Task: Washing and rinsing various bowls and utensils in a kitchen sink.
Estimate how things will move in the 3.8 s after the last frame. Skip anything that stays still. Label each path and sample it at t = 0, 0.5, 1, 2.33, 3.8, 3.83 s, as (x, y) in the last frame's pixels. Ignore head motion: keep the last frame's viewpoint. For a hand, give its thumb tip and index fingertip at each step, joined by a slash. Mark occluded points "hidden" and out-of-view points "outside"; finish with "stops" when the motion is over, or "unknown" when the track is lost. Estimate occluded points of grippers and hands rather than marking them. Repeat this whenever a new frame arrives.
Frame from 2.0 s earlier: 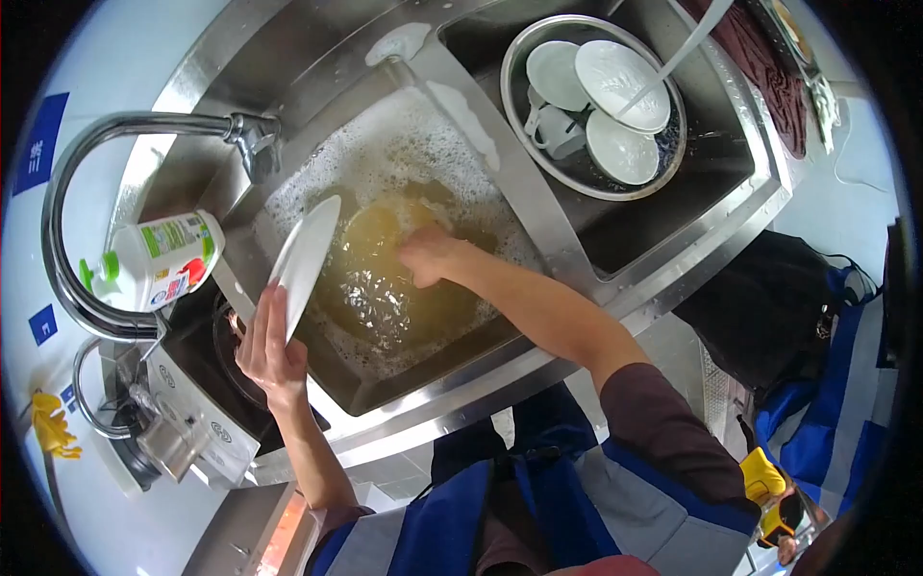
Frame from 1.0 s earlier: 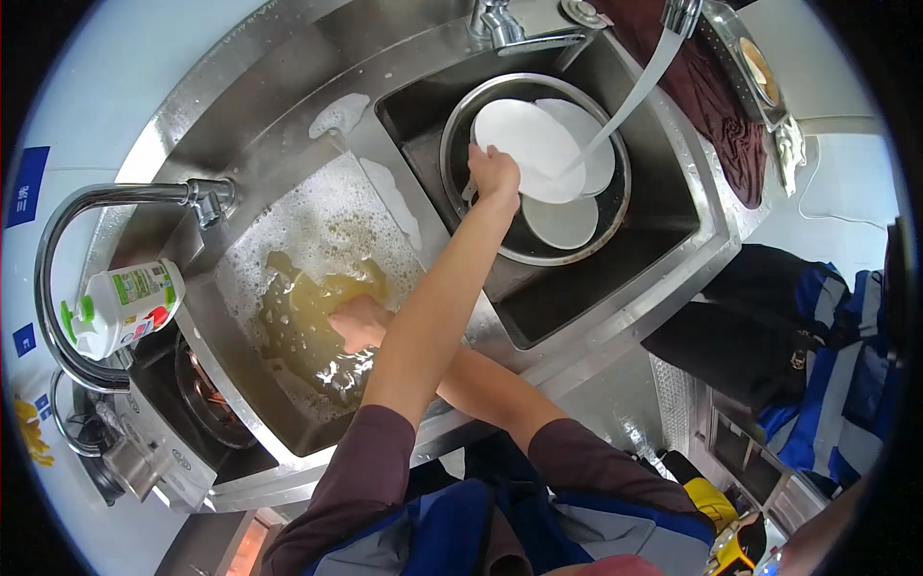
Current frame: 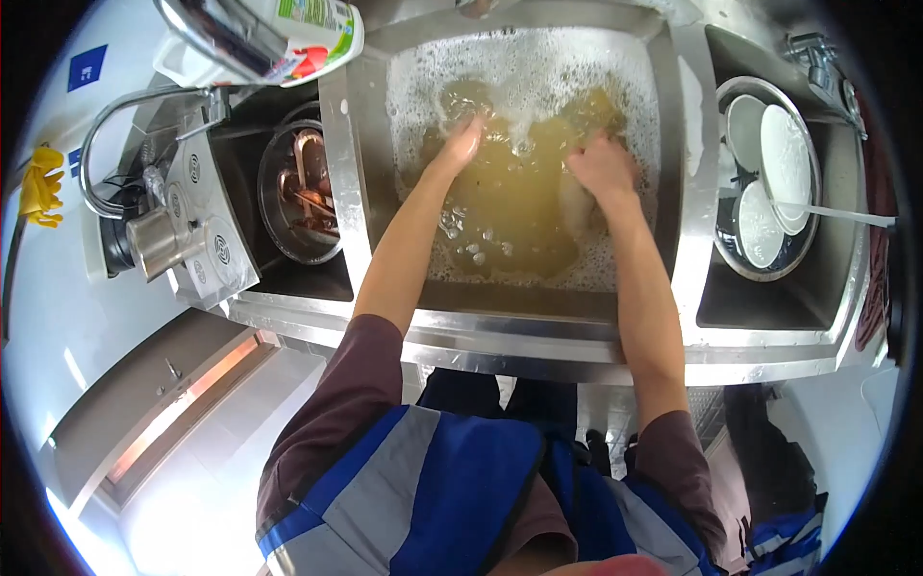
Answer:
white and pink dishcloth: hidden (594, 198) (578, 215) (589, 210) (565, 212) (564, 210)
pair of white soup spoons: hidden hidden hidden (503, 144) (558, 161) (559, 158)
left hand: (484, 129)/(480, 117) (489, 170)/(474, 159) (519, 242)/(523, 238) (517, 158)/(532, 153) (549, 167)/(566, 179) (545, 162)/(564, 174)
right hand: (582, 147)/(602, 140) (621, 217)/(624, 219) (578, 237)/(578, 215) (571, 218)/(578, 204) (548, 192)/(546, 189) (549, 185)/(544, 182)

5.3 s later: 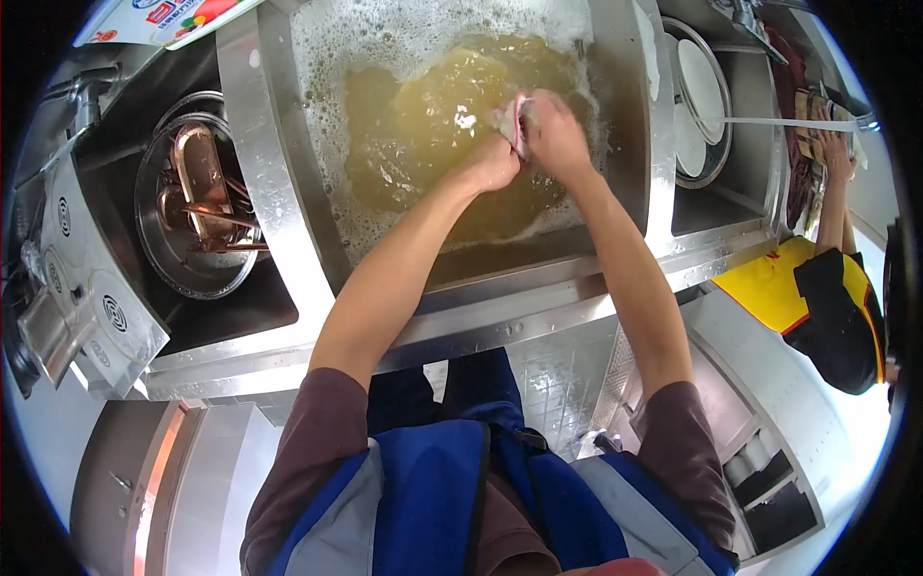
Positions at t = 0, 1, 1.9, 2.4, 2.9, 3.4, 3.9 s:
white and pink dishcloth: (516, 124) (516, 89) (530, 106) (518, 115) (561, 78) (559, 79) (554, 91)
pair of white soup spoons: hidden (518, 128) (533, 149) (517, 154) (520, 118) (520, 120) (540, 145)
left hand: (522, 145)/(528, 139) (507, 122)/(508, 133) (512, 139)/(512, 153) (507, 138)/(503, 143) (503, 106)/(517, 134) (519, 124)/(524, 134) (526, 126)/(527, 149)
right hand: (536, 120)/(534, 100) (523, 103)/(539, 72) (538, 112)/(541, 93) (529, 118)/(528, 102) (572, 74)/(561, 63) (543, 79)/(549, 67) (550, 73)/(551, 63)

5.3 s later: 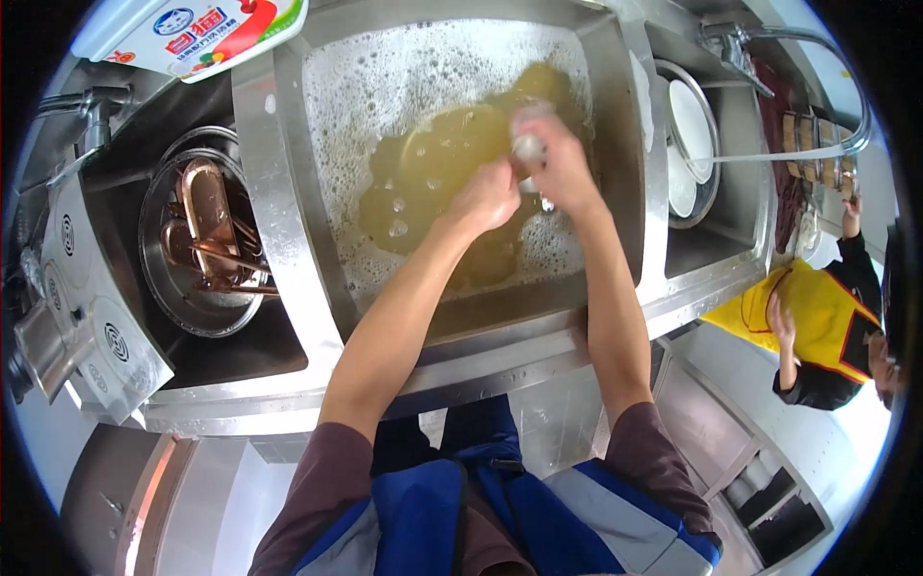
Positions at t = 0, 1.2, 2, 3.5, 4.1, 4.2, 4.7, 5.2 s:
white and pink dishcloth: (529, 137) (528, 129) (531, 128) (522, 124) (542, 114) (552, 122) hidden hidden
pair of white soup spoons: (526, 184) (517, 183) hidden (487, 135) (493, 124) (512, 137) (490, 151) (453, 93)
left hand: (516, 167)/(509, 173) (506, 172)/(498, 176) (516, 154)/(515, 156) (477, 141)/(483, 153) (489, 143)/(501, 156) (504, 147)/(511, 162) (494, 161)/(482, 170) (496, 128)/(467, 122)
right hand: (536, 143)/(532, 123) (521, 144)/(525, 119) (537, 149)/(519, 127) (500, 170)/(514, 131) (534, 127)/(537, 105) (544, 130)/(548, 111) (529, 173)/(528, 167) (506, 189)/(503, 177)

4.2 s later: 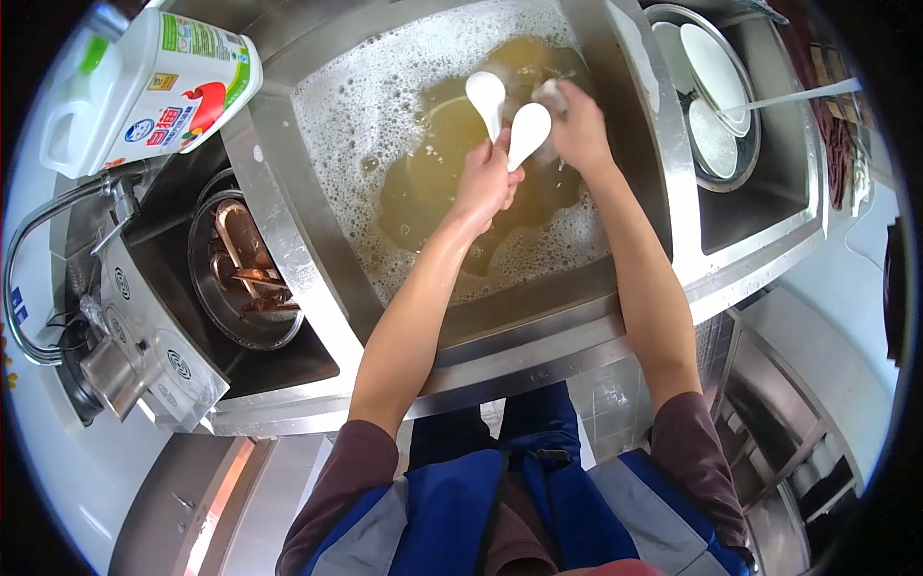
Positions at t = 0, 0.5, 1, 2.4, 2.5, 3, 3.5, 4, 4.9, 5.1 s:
white and pink dishcloth: (548, 98) hidden hidden (563, 207) (557, 201) (562, 167) (473, 160) (488, 133) hidden hidden
pair of white soup spoons: (508, 124) (490, 142) (440, 92) hidden hidden (429, 139) (407, 134) (435, 145) (442, 178) (443, 160)
left hand: (501, 136)/(513, 149) (494, 152)/(489, 162) (494, 116)/(464, 117) (520, 219)/(516, 191) (524, 213)/(520, 188) (444, 122)/(428, 134) (436, 127)/(426, 138) (415, 127)/(432, 128) (443, 152)/(463, 160) (445, 174)/(449, 170)
right hand: (541, 108)/(542, 87) (543, 155)/(542, 149) (521, 176)/(518, 163) (570, 202)/(560, 194) (577, 204)/(567, 199) (560, 157)/(558, 154) (486, 171)/(473, 141) (482, 142)/(485, 133) (510, 179)/(510, 164) (526, 171)/(526, 164)

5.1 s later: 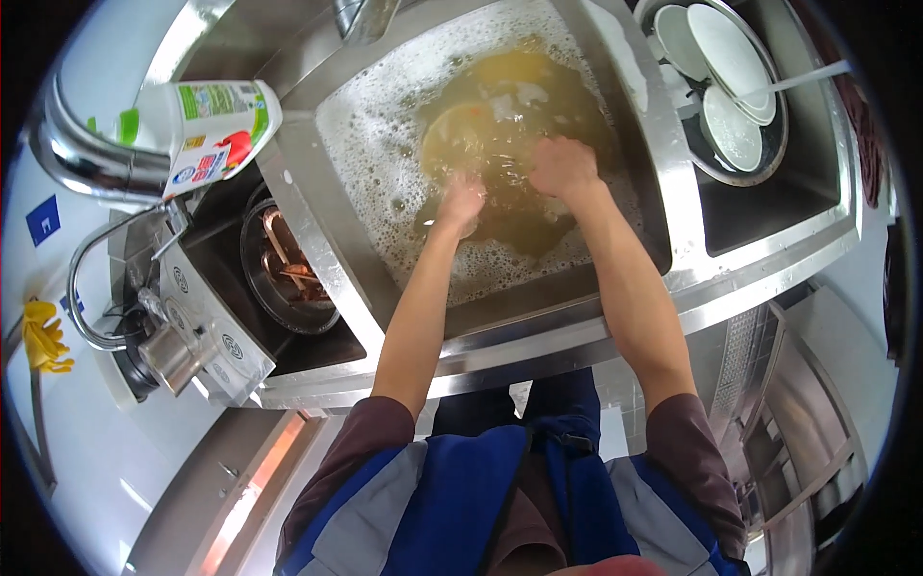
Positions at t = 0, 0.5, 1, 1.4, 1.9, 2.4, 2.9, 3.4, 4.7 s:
white and pink dishcloth: hidden hidden hidden hidden hidden hidden (537, 224) (488, 220) (510, 223)
pair of white soup spoons: (454, 170) (442, 126) (721, 115) (706, 112) hidden hidden hidden hidden hidden
left hand: (467, 178)/(471, 173) (445, 142)/(437, 139) (732, 132)/(725, 125) (709, 131)/(718, 121) (402, 142)/(385, 133) (436, 142)/(459, 146) (469, 209)/(465, 210) (493, 243)/(492, 234) (444, 210)/(455, 212)
right hand: (539, 172)/(541, 165) (504, 176)/(504, 172) (452, 165)/(452, 158) (449, 169)/(452, 159) (521, 150)/(531, 137) (541, 152)/(539, 144) (514, 211)/(516, 216) (491, 195)/(493, 202) (486, 199)/(487, 198)

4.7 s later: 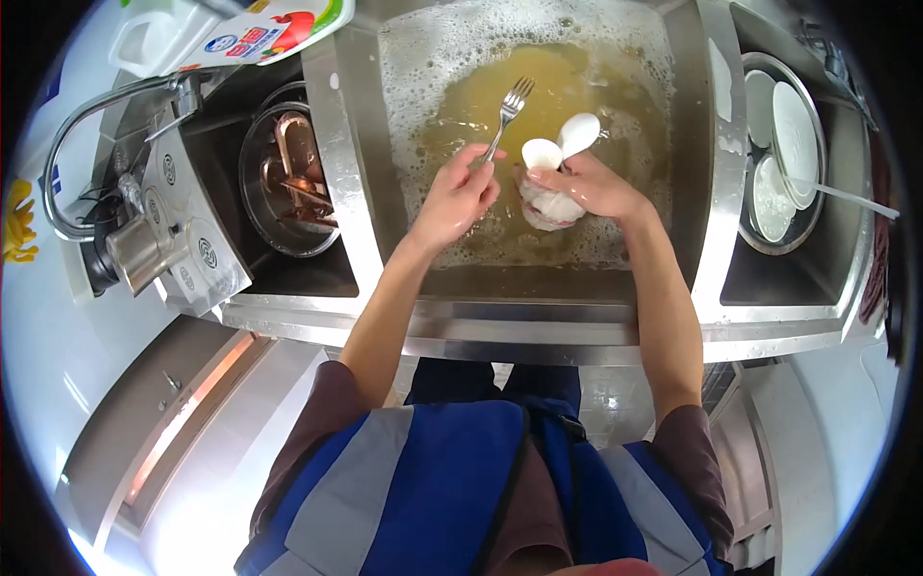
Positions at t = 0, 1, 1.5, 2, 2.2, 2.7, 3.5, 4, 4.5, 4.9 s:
white and pink dishcloth: (549, 203) (614, 198) (584, 136) (579, 135) (569, 124) (588, 143) (605, 114) (594, 131) (574, 135) (584, 123)
bunch of two white spoons and a metal fork: (544, 141) (503, 106) (542, 129) (536, 129) (535, 127) (540, 147) (537, 125) stops
left hand: (490, 166)/(499, 173) (517, 111)/(529, 122) (555, 157)/(552, 171) (556, 151)/(543, 168) (558, 150)/(548, 166) (561, 163)/(553, 174) (547, 133)/(549, 151) (543, 125)/(541, 155) (542, 124)/(536, 143) (548, 131)/(539, 155)
right hand: (537, 171)/(533, 169) (596, 208)/(606, 194) (582, 118)/(596, 106) (584, 134)/(578, 118) (577, 137)/(571, 122) (592, 146)/(588, 136) (621, 100)/(631, 87) (585, 98)/(575, 87) (580, 101)/(561, 97) (605, 95)/(585, 85)

